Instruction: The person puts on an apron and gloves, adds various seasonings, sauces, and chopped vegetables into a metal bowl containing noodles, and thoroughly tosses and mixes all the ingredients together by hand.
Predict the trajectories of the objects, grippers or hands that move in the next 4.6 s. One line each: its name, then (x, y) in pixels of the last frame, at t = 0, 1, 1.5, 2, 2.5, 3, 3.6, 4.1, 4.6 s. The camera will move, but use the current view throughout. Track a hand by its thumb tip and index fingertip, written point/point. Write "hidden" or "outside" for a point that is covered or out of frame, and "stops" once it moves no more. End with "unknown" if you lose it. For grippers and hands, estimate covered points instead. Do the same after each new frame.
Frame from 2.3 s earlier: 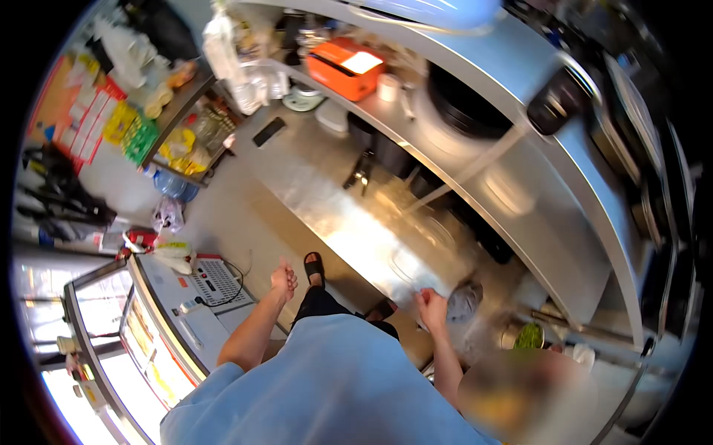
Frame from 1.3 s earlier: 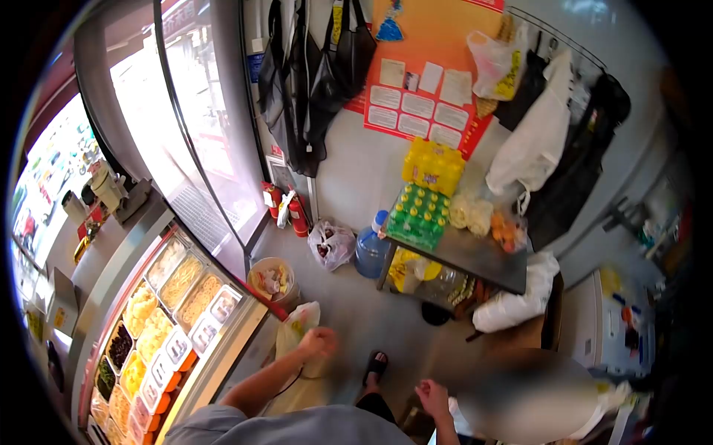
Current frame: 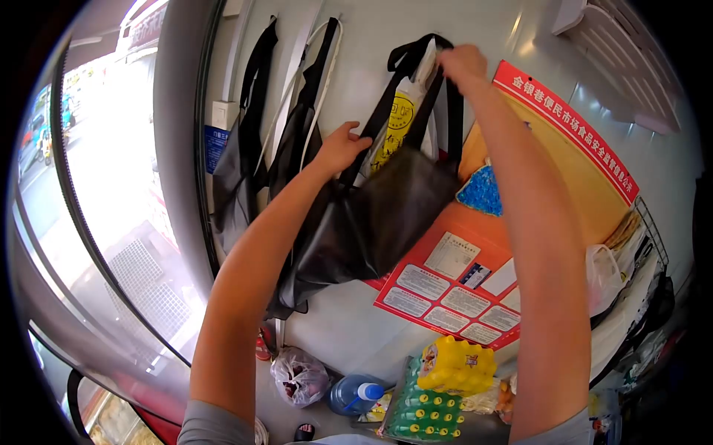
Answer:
black apron: (379, 217) (408, 238) (362, 326) (338, 426) outside outside hidden hidden hidden
left hand: (368, 137)/(358, 123) (339, 25)/(348, 27) (493, 154)/(489, 189) (571, 393)/(550, 405) outside unknown
right hand: (438, 50)/(449, 60) (547, 38)/(538, 38) (541, 227)/(521, 244) outside outside unknown

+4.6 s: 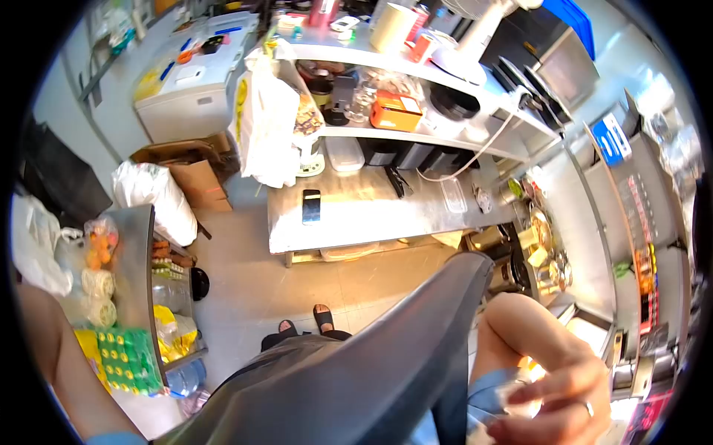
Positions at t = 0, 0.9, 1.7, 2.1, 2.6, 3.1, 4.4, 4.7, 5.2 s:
left hand: (99, 281)/(103, 282) (593, 322)/(589, 320) (529, 240)/(529, 241) (518, 243)/(516, 243) (548, 227)/(548, 228) (540, 231)/(539, 230) (546, 225)/(545, 226) stops
right hand: outside (606, 386)/(604, 392) (560, 270)/(560, 272) (548, 283)/(548, 281) (549, 233)/(552, 233) (547, 216)/(549, 214) (533, 261)/(528, 266) stops

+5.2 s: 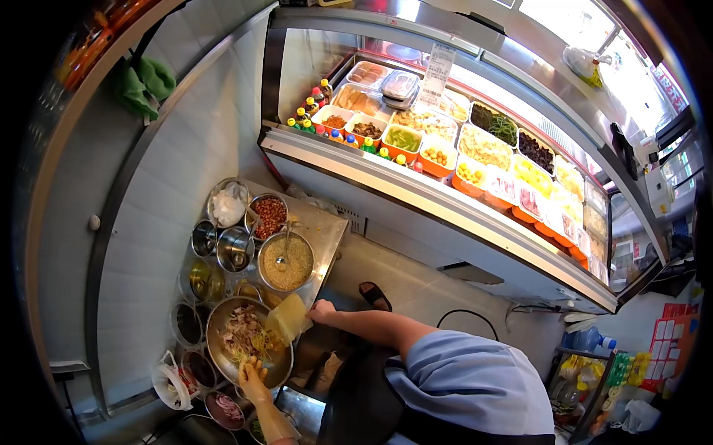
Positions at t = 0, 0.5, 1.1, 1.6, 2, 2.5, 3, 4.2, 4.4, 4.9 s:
left hand: (246, 364)/(244, 356) (243, 353)/(259, 352) (251, 358)/(258, 353) (255, 350)/(263, 354) (253, 352)/(263, 357) (233, 356)/(243, 355) (246, 350)/(239, 346) (242, 370)/(238, 366) (230, 373)/(221, 369) (231, 377)/(224, 374)
right hand: (304, 316)/(312, 314) (288, 375)/(285, 369) (275, 372)/(273, 367) (262, 357)/(255, 352) (246, 353)/(245, 348) (243, 332)/(241, 327) (248, 344)/(245, 336) (242, 365)/(237, 365) (231, 370)/(228, 367) (223, 352)/(221, 353)

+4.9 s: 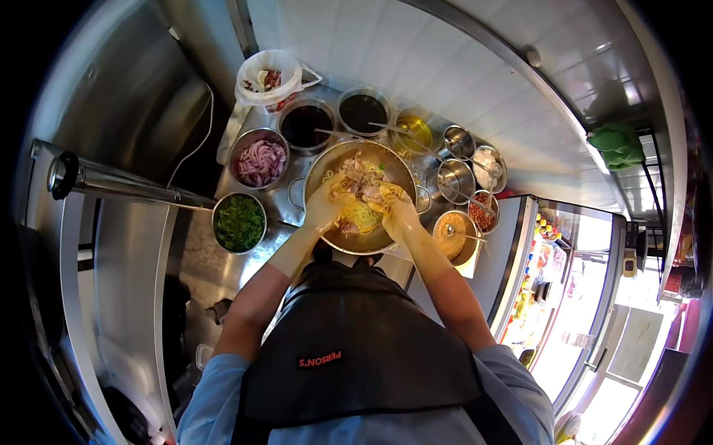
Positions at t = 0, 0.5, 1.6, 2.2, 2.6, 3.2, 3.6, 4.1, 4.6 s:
left hand: (348, 194)/(348, 183) (361, 198)/(365, 180) (350, 209)/(355, 215) (349, 191)/(341, 191) (342, 180)/(342, 167) (354, 173)/(356, 162) (347, 210)/(348, 207) (342, 182)/(336, 171) (335, 204)/(338, 194)
right hand: (384, 188)/(379, 183) (370, 197)/(369, 186) (354, 210)/(356, 209) (381, 198)/(386, 193) (371, 194)/(373, 183) (366, 182)/(361, 179) (380, 211)/(374, 207) (396, 183)/(399, 178) (391, 195)/(390, 187)

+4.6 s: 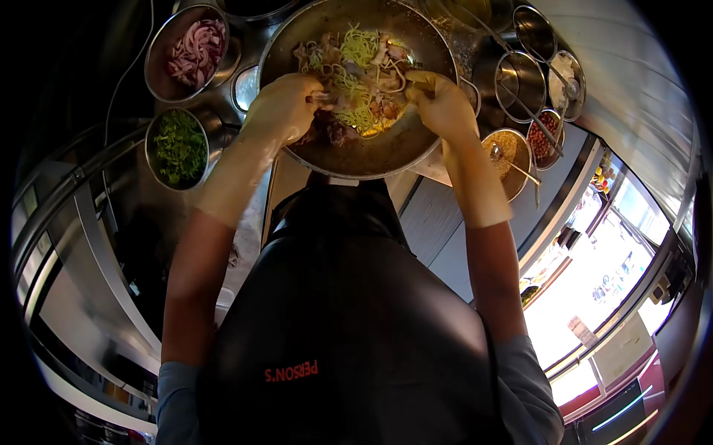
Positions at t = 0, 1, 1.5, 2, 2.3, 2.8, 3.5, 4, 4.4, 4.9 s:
large two-handled metal bowl: (358, 87) (358, 87) (358, 87) (354, 81) (352, 78) (348, 76) (375, 85) (373, 84) (368, 81) (368, 79)
long-handled metal ladle: (540, 154) (540, 154) (540, 154) (550, 157) (564, 167) (564, 169) (504, 149) (586, 179) (560, 171) (562, 172)
left hand: (311, 102)/(317, 83) (364, 127)/(349, 108) (393, 100)/(381, 72) (283, 144)/(285, 150) (283, 147)/(281, 158) (309, 150)/(301, 157) (340, 168)/(330, 169) (339, 166)/(327, 168) (337, 163)/(325, 161) (336, 161)/(327, 160)
right hand: (413, 88)/(414, 74) (419, 128)/(423, 113) (553, 210)/(541, 207) (591, 198)/(581, 189) (588, 224)/(588, 209) (592, 225)/(585, 213) (553, 225)/(545, 206) (584, 272)/(586, 249) (573, 223)/(573, 211) (580, 221)/(574, 209)

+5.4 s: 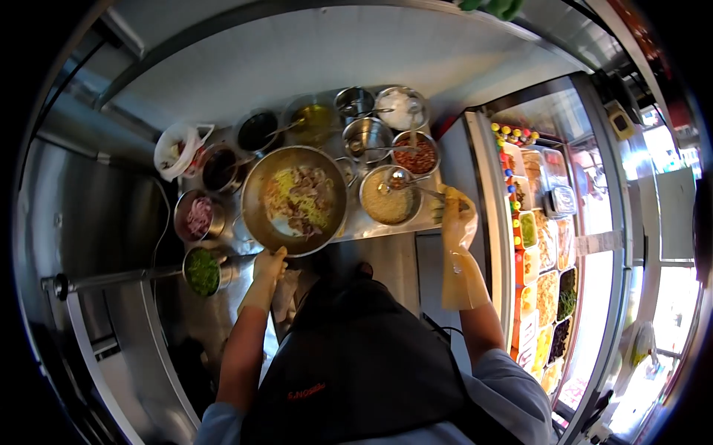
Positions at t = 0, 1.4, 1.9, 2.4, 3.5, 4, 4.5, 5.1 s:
long-handled metal ladle: (404, 181) (419, 161) stops
small metal serving spoon: (385, 188) (389, 192) (391, 193) (400, 197) (329, 182) (320, 200) (396, 193) (320, 183)
left hand: (285, 247)/(283, 253) (285, 248)/(282, 254) (270, 241)/(271, 249) (257, 229)/(261, 243) (260, 219)/(265, 233) stops
right hand: (446, 191)/(437, 189) (404, 186)/(407, 188) (390, 194)/(389, 189) (405, 187)/(400, 194) (347, 177)/(336, 184) (315, 193)/(315, 193) (401, 183)/(399, 185) (327, 185)/(325, 182)

